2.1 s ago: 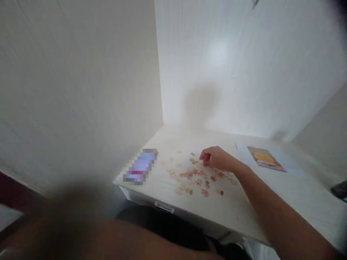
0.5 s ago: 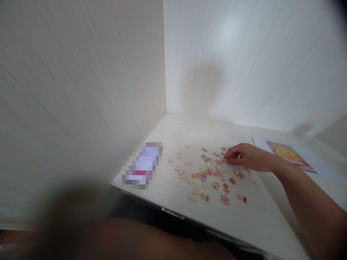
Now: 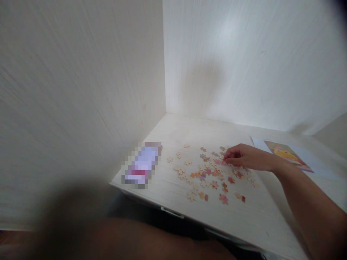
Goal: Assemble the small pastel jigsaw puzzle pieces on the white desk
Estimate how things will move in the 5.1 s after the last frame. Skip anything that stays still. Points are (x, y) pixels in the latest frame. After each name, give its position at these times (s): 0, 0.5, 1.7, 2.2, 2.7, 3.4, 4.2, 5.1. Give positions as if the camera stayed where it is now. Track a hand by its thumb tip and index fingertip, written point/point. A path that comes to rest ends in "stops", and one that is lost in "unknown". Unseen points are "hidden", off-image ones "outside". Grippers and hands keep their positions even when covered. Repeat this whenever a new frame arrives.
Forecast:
right hand: (224, 162)/(229, 166) (230, 161)/(233, 162) (223, 156)/(221, 158) (222, 155)/(223, 156) (236, 159)/(233, 158) (240, 167)/(238, 165) (239, 170)/(236, 165) (238, 164)/(236, 164)

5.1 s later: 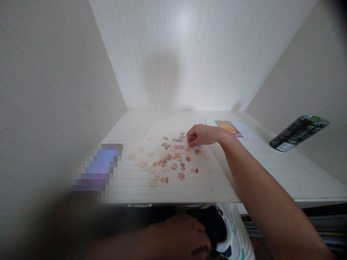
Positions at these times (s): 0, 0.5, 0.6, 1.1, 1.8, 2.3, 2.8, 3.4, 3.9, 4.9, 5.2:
right hand: (192, 146)/(191, 146) (190, 144)/(185, 143) (192, 141)/(187, 142) (189, 139)/(185, 139) (187, 139)/(183, 141) (175, 145)/(169, 144) (176, 144)/(171, 146) (173, 146)/(167, 147) (182, 155)/(177, 153) (181, 150)/(177, 153) (189, 156)/(183, 152)

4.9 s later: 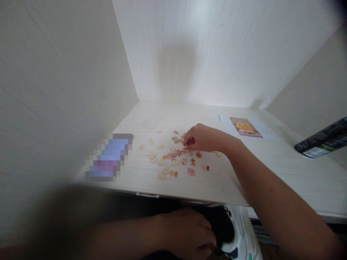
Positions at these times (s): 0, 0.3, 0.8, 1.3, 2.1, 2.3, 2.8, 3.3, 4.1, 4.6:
left hand: (210, 257)/(212, 250) (209, 256)/(211, 250) (209, 256)/(211, 250) (208, 253)/(212, 250) stops
right hand: (192, 145)/(187, 148) (200, 152)/(193, 147) (200, 149)/(192, 148) (199, 148)/(192, 149) (217, 149)/(215, 144) (218, 148)/(214, 143) (221, 145)/(214, 144) (217, 137)/(215, 132) (210, 130)/(207, 130) (211, 137)/(210, 135)

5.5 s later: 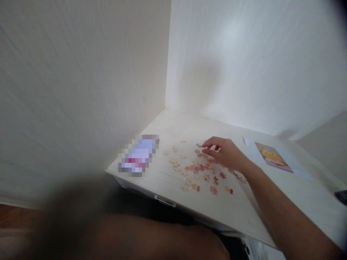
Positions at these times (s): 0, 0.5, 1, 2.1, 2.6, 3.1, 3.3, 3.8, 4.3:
orange-pink puzzle piece: (175, 149) (175, 149) (175, 149) hidden (183, 150) (179, 149) stops
mauve puzzle piece: (166, 152) (166, 152) (166, 152) hidden hidden hidden (169, 149) (174, 151) hidden
right hand: (205, 150)/(204, 149) (184, 156)/(182, 154) (199, 162)/(195, 158) (199, 161)/(196, 159) (199, 164)/(196, 163) (200, 165)/(198, 162) (198, 158)/(196, 157) (196, 165)/(193, 161) (199, 161)/(197, 160)

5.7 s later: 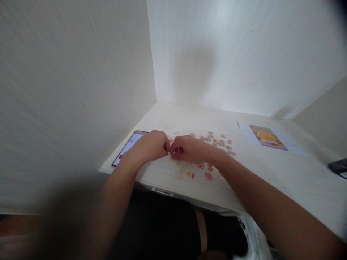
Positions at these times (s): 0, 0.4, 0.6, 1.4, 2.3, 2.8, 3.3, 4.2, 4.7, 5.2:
left hand: (164, 151)/(168, 153) (172, 157)/(169, 156) (176, 156)/(173, 155) (166, 154)/(170, 155) (189, 169)/(182, 165) (175, 159)/(176, 160) (177, 176)/(179, 169) (178, 170)/(176, 169) (184, 161)/(182, 157) (190, 165)/(190, 163)
right hand: (176, 156)/(172, 157) (182, 150)/(178, 152) (184, 149)/(181, 152) (187, 165)/(180, 160) (188, 154)/(184, 155) (193, 163)/(189, 162) (188, 158)/(184, 160) (233, 153)/(236, 151) (235, 161)/(237, 156) (235, 159)/(231, 155)

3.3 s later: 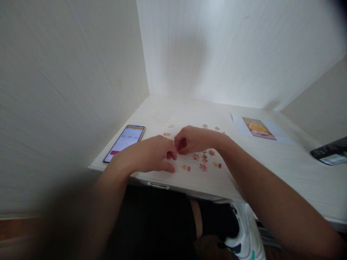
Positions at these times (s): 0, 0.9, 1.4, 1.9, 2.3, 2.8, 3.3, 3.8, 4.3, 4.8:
left hand: (172, 170)/(174, 162) (173, 163)/(172, 163) (179, 154)/(177, 150) (185, 158)/(185, 155) outside (209, 259)/(215, 230) outside/(215, 231) outside/(264, 230) (173, 121)/(176, 122) (174, 127)/(176, 127)
right hand: (183, 151)/(179, 153) (227, 144)/(230, 142) (228, 152)/(230, 147) (228, 150)/(225, 147) (227, 151)/(226, 152) (231, 152)/(225, 151) (228, 153)/(225, 148) (220, 149)/(213, 144) (207, 145)/(201, 143) (210, 148)/(205, 148)

